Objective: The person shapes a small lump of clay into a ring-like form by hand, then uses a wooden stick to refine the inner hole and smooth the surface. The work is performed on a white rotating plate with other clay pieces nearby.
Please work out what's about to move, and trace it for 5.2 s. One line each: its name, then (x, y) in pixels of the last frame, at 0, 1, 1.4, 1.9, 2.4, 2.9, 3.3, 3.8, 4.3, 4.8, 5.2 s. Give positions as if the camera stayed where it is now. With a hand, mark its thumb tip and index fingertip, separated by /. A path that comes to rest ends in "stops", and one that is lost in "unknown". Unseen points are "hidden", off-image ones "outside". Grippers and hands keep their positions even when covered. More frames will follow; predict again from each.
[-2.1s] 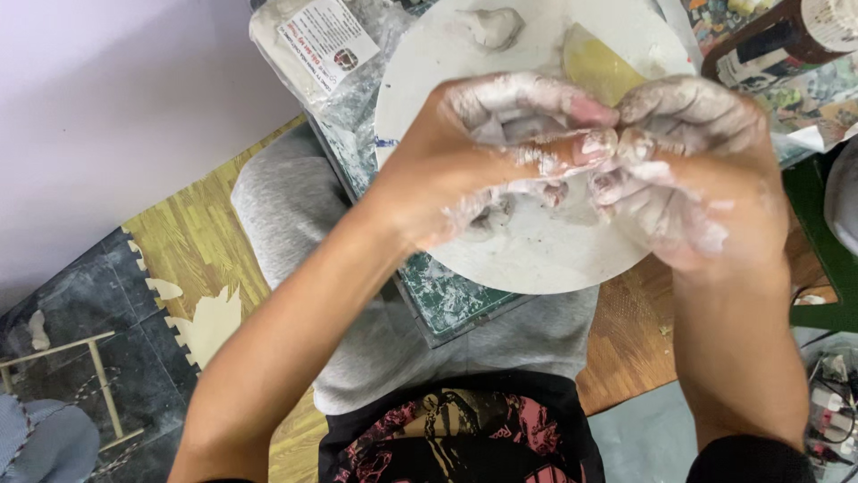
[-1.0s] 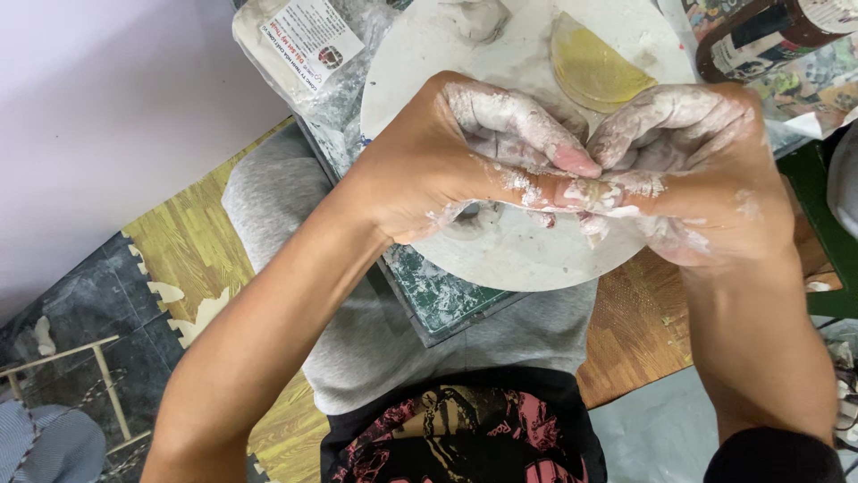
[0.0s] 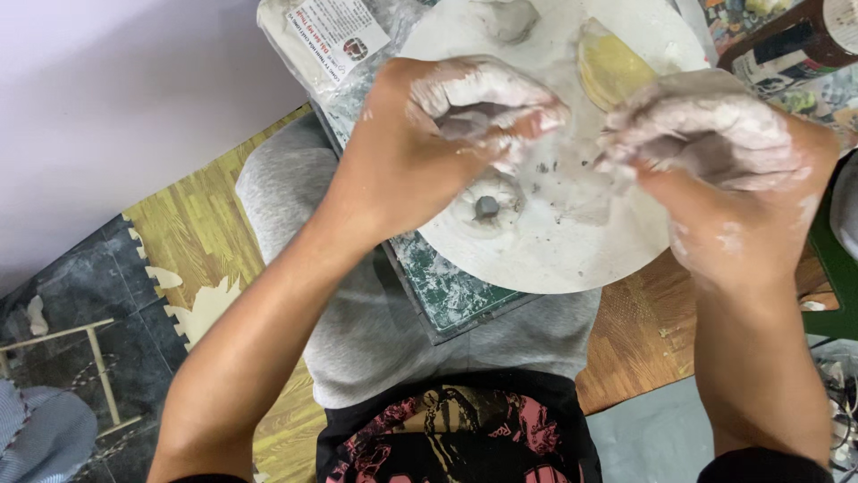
left hand: (507, 146)/(517, 99) (520, 111)/(502, 83) (517, 110)/(510, 68) (502, 117)/(526, 89) (500, 131)/(496, 109) (507, 267)/(525, 172) (503, 253)/(511, 193) (537, 221)/(574, 144) (578, 173)/(632, 102) (571, 123)/(629, 47) (554, 157)/(606, 91)
right hand: (633, 156)/(643, 134) (594, 126)/(604, 125) (586, 129)/(592, 110) (546, 204)/(534, 171) (544, 273)/(551, 217) (542, 232)/(548, 199) (568, 209)/(581, 185) (579, 181)/(636, 145) (653, 151)/(665, 125) outside (626, 2)/outside

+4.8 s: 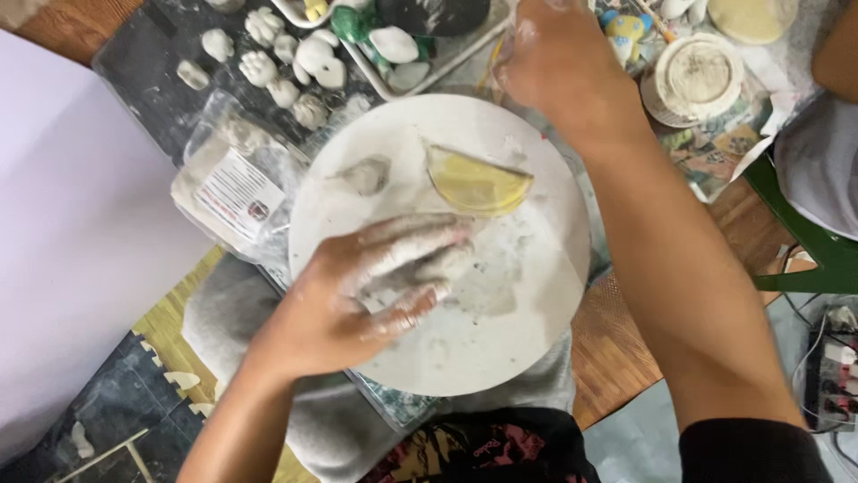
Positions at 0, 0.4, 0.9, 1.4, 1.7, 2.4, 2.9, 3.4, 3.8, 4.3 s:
wooden sculpting stick: hidden hidden hidden (617, 86) (523, 182) (475, 172) stops
left hand: (433, 292)/(457, 230) (437, 306)/(457, 254) (416, 407)/(435, 335) (227, 353)/(281, 275) (393, 262)/(365, 201) (375, 223)/(364, 157) (407, 231)/(418, 174) (355, 234)/(404, 163) (295, 195)/(388, 148) (247, 227)/(369, 181)
right hand: (507, 56)/(521, 24) (502, 75)/(516, 50) (562, 73)/(566, 50) (621, 122)/(626, 112) (521, 247)/(531, 254) (440, 289)/(420, 222) (430, 214)/(420, 156) (389, 206)/(364, 118) (390, 261)/(412, 161) (491, 174)/(470, 133)

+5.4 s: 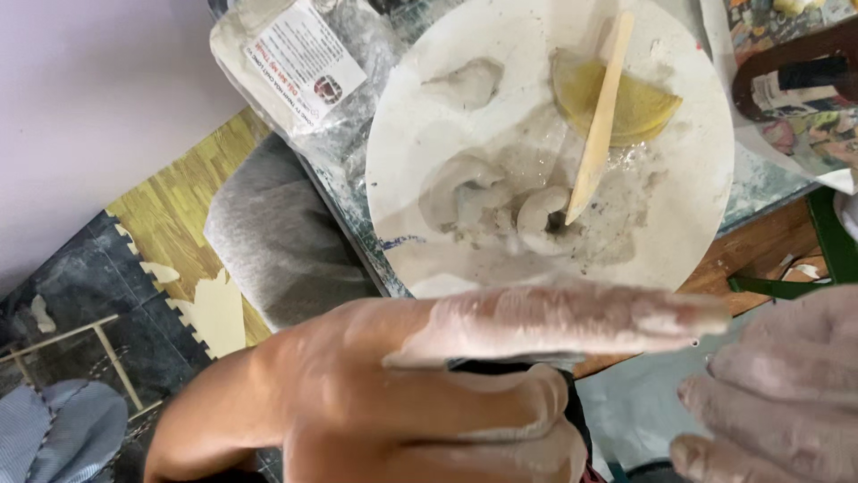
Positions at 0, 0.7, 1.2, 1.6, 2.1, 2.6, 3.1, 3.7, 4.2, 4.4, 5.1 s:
grey clay ring: (551, 221) (551, 221) (551, 221) (551, 221) (551, 221) (551, 221) (487, 259) (490, 294) (495, 250) (493, 166) (488, 122)
wooden sculpting stick: (601, 118) (601, 118) (601, 118) (601, 118) (601, 118) (601, 118) (653, 202) (677, 242) (718, 220) (720, 158) (731, 75)
left hand: (558, 468)/(545, 420) (519, 422)/(499, 355) (494, 480)/(516, 329) outside/(496, 370) (576, 339)/(584, 273) (544, 303)/(566, 213) (491, 393)/(482, 308) (484, 365)/(394, 341) (458, 287)/(391, 136) (465, 209)/outside (424, 140)/(453, 31)
right hand: (691, 347)/(670, 297) (614, 218)/(596, 174) (573, 220)/(594, 191) (628, 266)/(607, 213) (686, 159)/(687, 155) (646, 208)/(591, 170) (646, 269)/(661, 238) (637, 363)/(638, 226) (693, 219)/(671, 152) (687, 174)/(659, 123) (785, 72)/(758, 60)

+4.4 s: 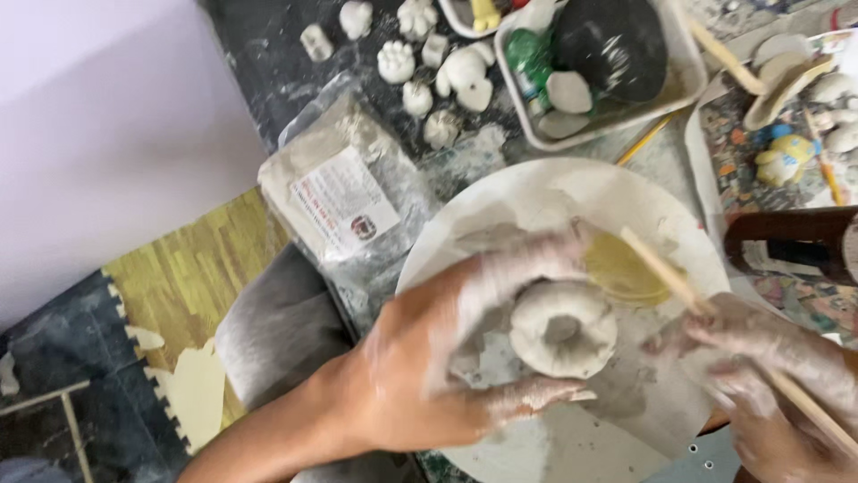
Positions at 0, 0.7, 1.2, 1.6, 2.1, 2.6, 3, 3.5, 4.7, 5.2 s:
grey clay ring: (563, 329) (546, 277) (506, 246) (515, 250) (502, 258) (548, 316) (547, 335) (540, 337) (524, 294) (525, 285)
wooden sculpting stick: (744, 346) (735, 260) (705, 276) (735, 300) (688, 408) (670, 442) (701, 414) (702, 411) (721, 385) (681, 366)
left hand: (572, 397)/(563, 235) (526, 317)/(546, 224) (485, 244)/(489, 197) (473, 228)/(489, 195) (519, 264)/(519, 218) (576, 372)/(600, 263) (574, 375)/(599, 284) (580, 381)/(602, 298) (571, 366)/(587, 278) (573, 351)/(581, 268)
right hand: (730, 370)/(700, 316) (787, 282)/(761, 261) (746, 309)/(731, 290) (770, 328)/(761, 322) (711, 455)/(720, 435) (704, 473)/(711, 450) (737, 425)/(722, 407) (741, 428)/(731, 408) (740, 414)/(755, 400) (707, 415)/(721, 399)

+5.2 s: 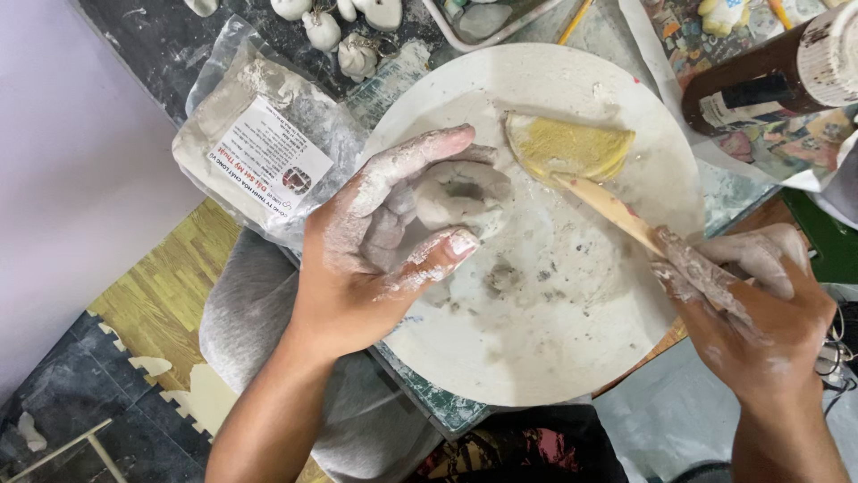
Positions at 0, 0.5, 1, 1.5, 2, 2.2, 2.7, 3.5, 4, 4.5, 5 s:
grey clay ring: (463, 199) (464, 195) (471, 224) (498, 279) (472, 258) (477, 256) (490, 266) (495, 261) (495, 278) (497, 372) (502, 443)
wooden sculpting stick: (643, 232) (702, 237) (747, 256) (712, 291) (704, 308) (685, 306) (688, 319) (693, 317) (710, 316) (715, 374) outside
left hand: (473, 247)/(452, 154) (466, 231)/(454, 150) (441, 267)/(460, 187) (492, 333)/(507, 262) (505, 332)/(488, 215) (506, 326)/(491, 204) (517, 346)/(507, 217) (518, 330)/(508, 207) (498, 339)/(498, 219) (490, 417)/(475, 310) outside/(474, 389)
right hand: (669, 271)/(676, 251) (751, 250)/(740, 247) (830, 280)/(794, 279) (812, 296)/(757, 296) (734, 324)/(720, 291) (715, 336)/(709, 302) (740, 346)/(699, 303) (749, 344)/(712, 302) (681, 304)/(727, 283) (772, 386)/(728, 353) outside/(690, 439)

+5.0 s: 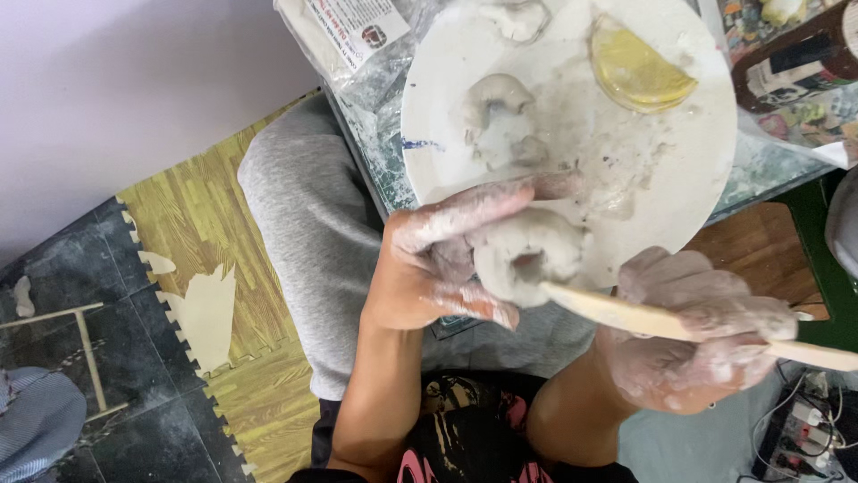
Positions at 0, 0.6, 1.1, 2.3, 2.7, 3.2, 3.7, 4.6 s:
grey clay ring: (528, 258) (521, 269) (529, 274) (520, 288) (524, 283) (520, 270) (521, 245) (529, 246)
wooden sculpting stick: (704, 331) (702, 332) (713, 342) (703, 338) (709, 320) (714, 295) (755, 318) (727, 320)
left hand: (510, 319)/(516, 191) (505, 332)/(510, 214) (505, 337)/(516, 215) (483, 331)/(517, 223) (466, 311)/(510, 225) (472, 292)/(505, 208) (453, 256)/(535, 202) (510, 294)/(507, 206)
right hand: (712, 328)/(717, 294) (729, 338)/(733, 312) (732, 333)/(734, 295) (745, 348)/(737, 324) (741, 323)/(721, 308) (757, 306)/(758, 280) (786, 338)/(748, 299) (710, 305)/(762, 313)

